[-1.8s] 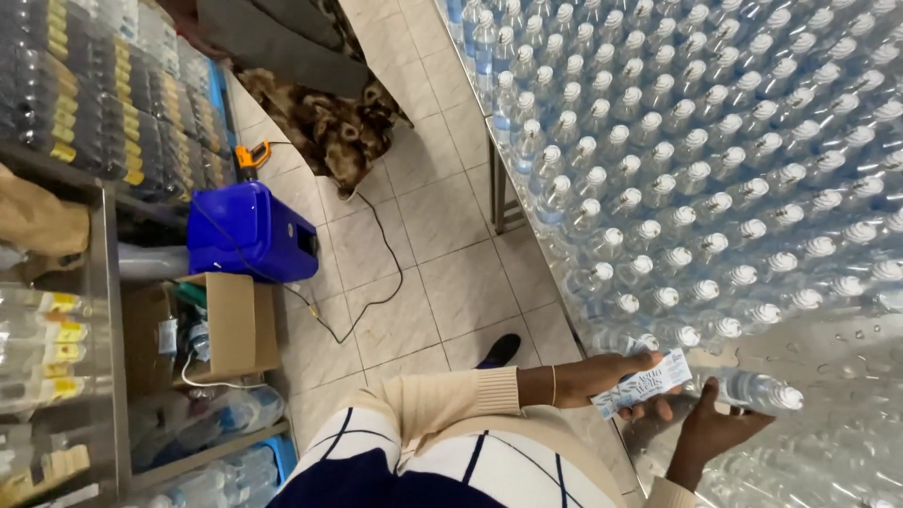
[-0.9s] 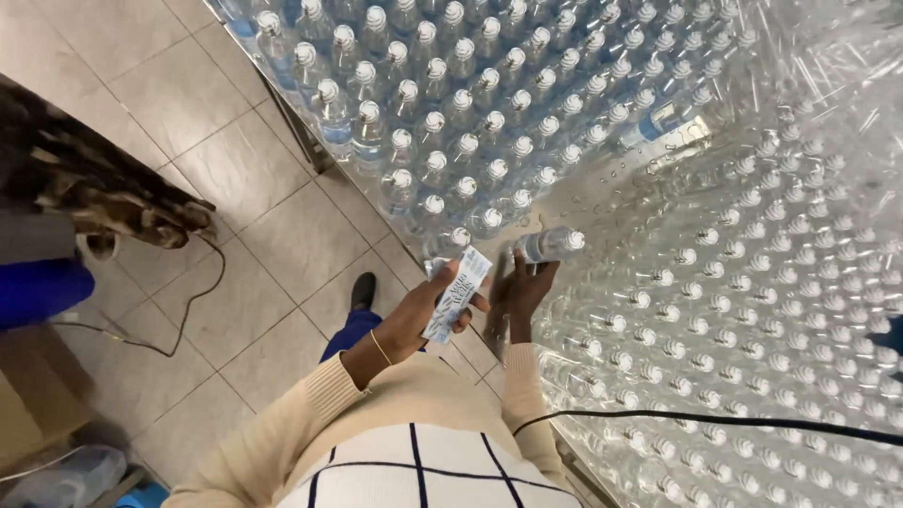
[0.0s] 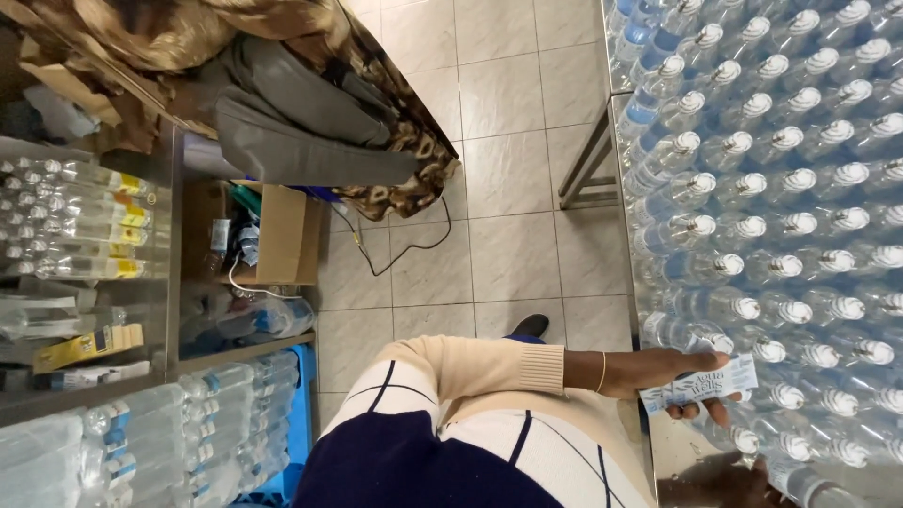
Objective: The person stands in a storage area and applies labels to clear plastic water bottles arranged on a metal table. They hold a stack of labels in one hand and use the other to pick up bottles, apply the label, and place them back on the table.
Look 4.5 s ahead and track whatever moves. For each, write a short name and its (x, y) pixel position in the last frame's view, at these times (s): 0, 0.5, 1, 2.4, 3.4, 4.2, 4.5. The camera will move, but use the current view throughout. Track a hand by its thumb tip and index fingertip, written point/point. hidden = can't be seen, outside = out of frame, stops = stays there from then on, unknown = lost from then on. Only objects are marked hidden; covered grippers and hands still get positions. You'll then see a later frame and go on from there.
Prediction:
stack of printed labels: (700, 384) (700, 380) (708, 434) (766, 474) (680, 430) (741, 474) (740, 489)
clear water bottle: hidden hidden hidden outside (791, 471) stops
left hand: (725, 360)/(739, 402) (723, 353)/(741, 393) (751, 420)/(740, 456) (789, 442)/(800, 483) (713, 411)/(713, 460) (780, 464)/(772, 500) (799, 492)/outside

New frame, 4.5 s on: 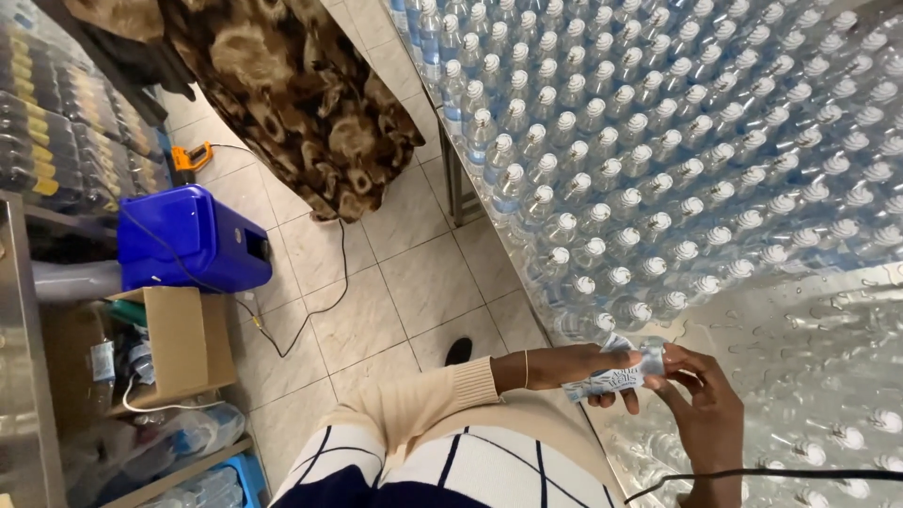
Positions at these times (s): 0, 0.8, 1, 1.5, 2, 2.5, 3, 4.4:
stack of printed labels: (610, 378) (601, 379) (600, 380) (584, 367) (576, 364) (572, 355) (579, 351) (559, 347)
blue and white sleeve label: hidden hidden (620, 378) (661, 375) (666, 360) (659, 349) (657, 355) (629, 356)
left hand: (639, 356)/(645, 395) (629, 352)/(640, 381) (628, 356)/(639, 384) (602, 340)/(618, 371) (593, 333)/(609, 365) (590, 326)/(608, 358) (595, 322)/(613, 353) (571, 315)/(589, 349)
right hand: (651, 379)/(667, 358) (645, 370)/(668, 353) (648, 373)/(669, 358) (696, 392)/(716, 386) (695, 376)/(705, 370) (652, 368)/(685, 360) (636, 366)/(694, 352) (598, 358)/(633, 351)

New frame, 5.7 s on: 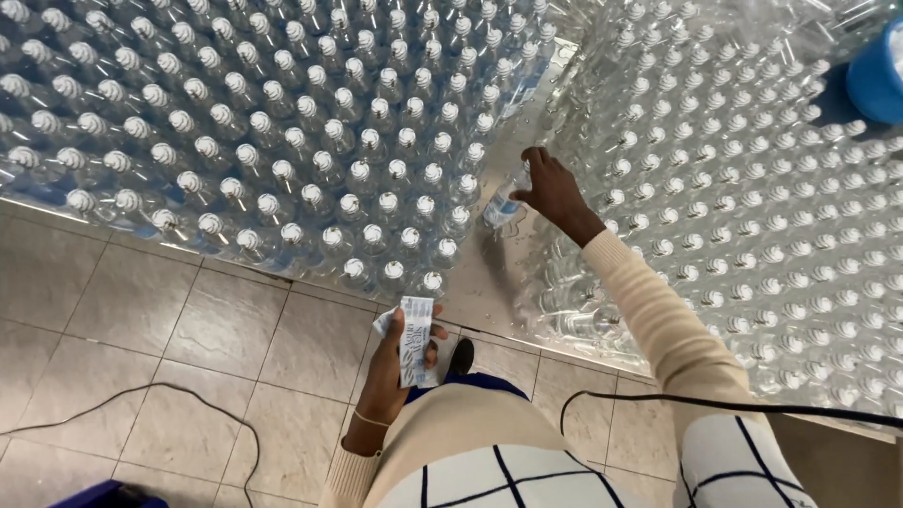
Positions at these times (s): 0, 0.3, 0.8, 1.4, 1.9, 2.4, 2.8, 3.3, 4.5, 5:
stack of printed labels: (415, 340) (421, 345) (439, 351) (439, 327) (455, 317) (461, 317) (460, 334) (454, 334) (430, 312) (424, 318)
clear water bottle: (506, 198) (512, 123) (509, 114) (509, 114) (509, 114) (509, 114) (509, 114) (509, 114) (509, 114) hidden
clear water bottle: hidden hidden (612, 61) (536, 180) (502, 243) (486, 252) stops
blue and white sleeve label: (502, 206) (508, 131) (504, 123) (504, 123) (504, 123) (504, 123) (504, 123) (504, 123) (504, 123) hidden
blue and white sleeve label: hidden hidden hidden hidden hidden hidden (475, 316) (490, 299) (493, 242) (487, 247)
left hand: (398, 312)/(437, 309) (401, 320)/(438, 312) (415, 329)/(447, 315) (414, 305)/(455, 294) (445, 286)/(485, 294) (450, 286)/(491, 299) (465, 293)/(492, 316) (453, 290)/(485, 314) (417, 286)/(455, 288) (407, 291)/(444, 293)
right hand: (510, 199)/(523, 162) (511, 133)/(515, 96) (604, 44)/(620, 25) (543, 157)/(562, 139) (497, 251)/(512, 232) (487, 275)/(490, 247) (485, 305)/(485, 276) (511, 286)/(502, 276) (485, 261)/(514, 225) (472, 271)/(502, 237)

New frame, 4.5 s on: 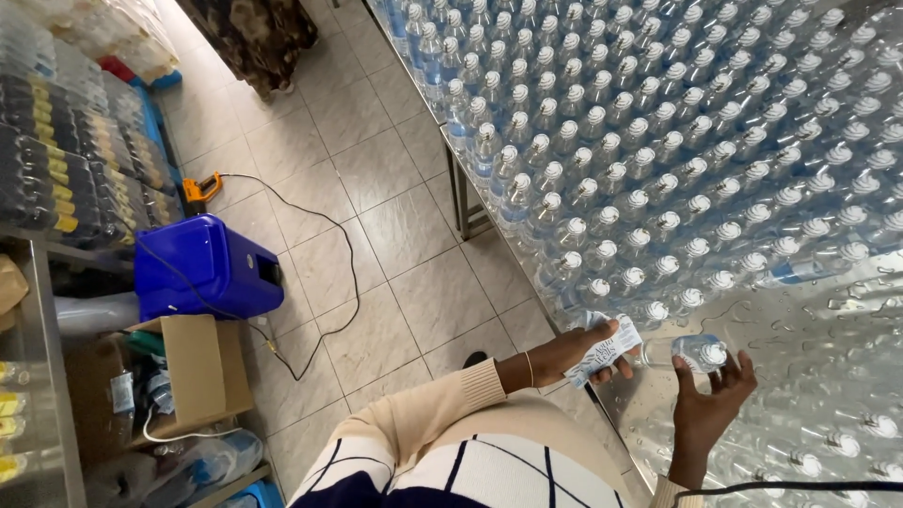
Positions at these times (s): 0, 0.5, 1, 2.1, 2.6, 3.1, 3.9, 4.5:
stack of printed labels: (602, 351) (589, 351) (594, 351) (578, 352) (603, 390) (596, 420) (621, 387) (578, 368)
clear water bottle: (684, 353) (670, 354) (670, 355) (778, 280) (768, 281) (768, 281) hidden hidden
blue and white sleeve label: (697, 353) (673, 354) (669, 356) (767, 283) (760, 284) (760, 284) hidden hidden
left hand: (616, 323)/(639, 354) (599, 320)/(620, 350) (604, 320)/(626, 351) (584, 321)/(612, 341) (608, 358)/(632, 382) (598, 384)/(620, 402) (634, 349)/(662, 389) (615, 348)/(604, 395)
right hand: (680, 359)/(740, 357) (646, 359)/(700, 358) (642, 358)/(699, 353) (766, 281)/(826, 268) outside unknown

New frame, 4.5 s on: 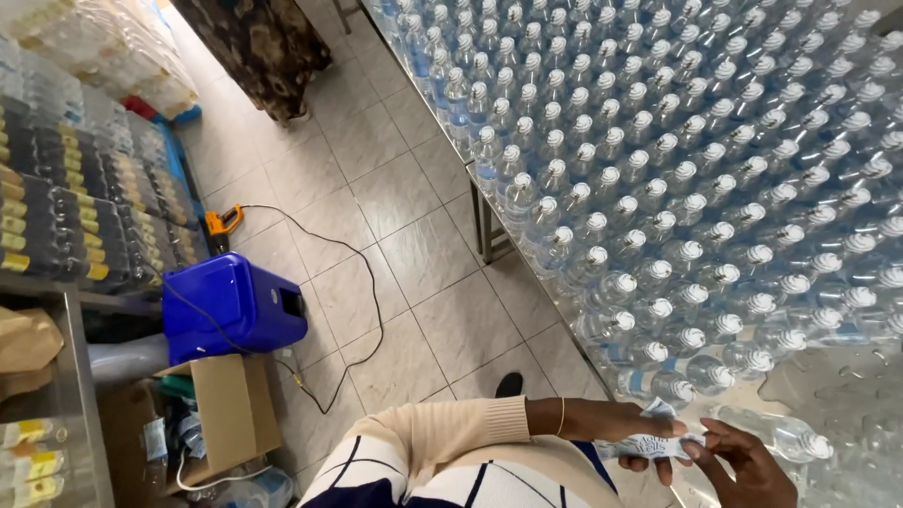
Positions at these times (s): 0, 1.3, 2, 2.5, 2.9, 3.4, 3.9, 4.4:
stack of printed labels: (642, 443) (682, 435) (672, 432) (681, 433) (675, 426) (666, 421) (664, 416) (660, 410)
clear water bottle: (776, 436) (776, 436) (776, 436) (769, 427) (743, 427) (753, 428) (738, 430) (747, 426)
blue and white sleeve label: (660, 446) (789, 432) (757, 425) (751, 427) (721, 423) (725, 424) (708, 424) (720, 421)
left hand: (685, 424)/(673, 472) (715, 412)/(724, 449) (704, 405)/(714, 439) (712, 407)/(721, 440) (705, 397)/(715, 430) (696, 391)/(708, 425) (693, 389)/(707, 424) (686, 383)/(701, 417)
right hand: (687, 444)/(698, 438) (833, 457)/(854, 442) (806, 463)/(839, 448) (750, 434)/(833, 432) (705, 423)/(755, 427) (720, 422)/(809, 438) (703, 433)/(764, 431) (719, 430)/(790, 437)

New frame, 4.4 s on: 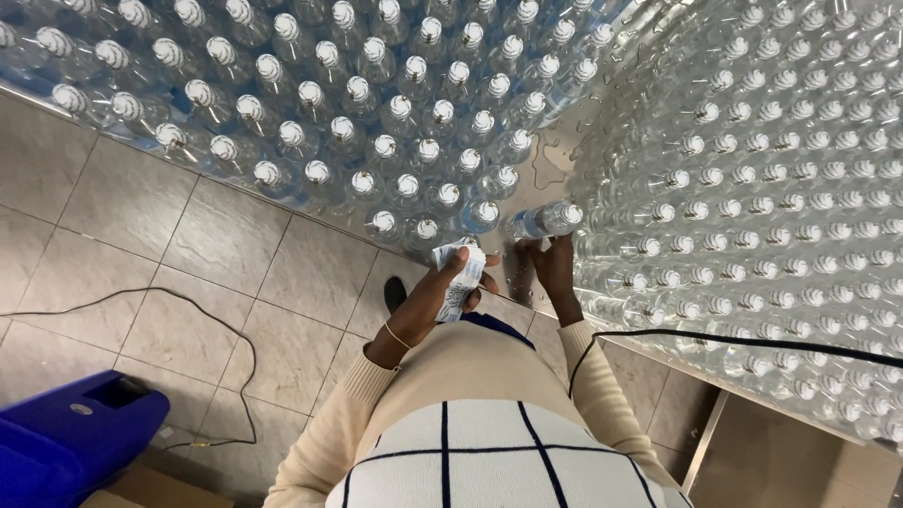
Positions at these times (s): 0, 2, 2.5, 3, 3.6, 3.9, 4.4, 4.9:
stack of printed labels: (460, 281) (480, 301) (448, 325) (498, 317) (530, 324) (533, 333) (506, 317) (488, 300)
clear water bottle: (543, 222) (559, 117) hidden hidden hidden hidden hidden hidden
clear water bottle: hidden (612, 137) (529, 252) (538, 247) stops
blue and white sleeve label: (532, 223) (551, 128) hidden hidden hidden hidden hidden hidden
blue and white sleeve label: hidden hidden hidden hidden (542, 309) (545, 318) (558, 250) (551, 239)
left hand: (461, 247)/(495, 259) (481, 264)/(515, 278) (452, 295)/(489, 308) (511, 284)/(539, 302) (545, 298)/(566, 314) (548, 307)/(560, 317) (513, 285)/(537, 299) (490, 270)/(519, 286)
right hand: (527, 240)/(571, 210) (636, 126)/(651, 116) (549, 243)/(569, 230) (529, 284)/(530, 255) (552, 304)/(550, 272) (554, 310)/(563, 282) (580, 242)/(582, 230) (566, 253)/(570, 225)

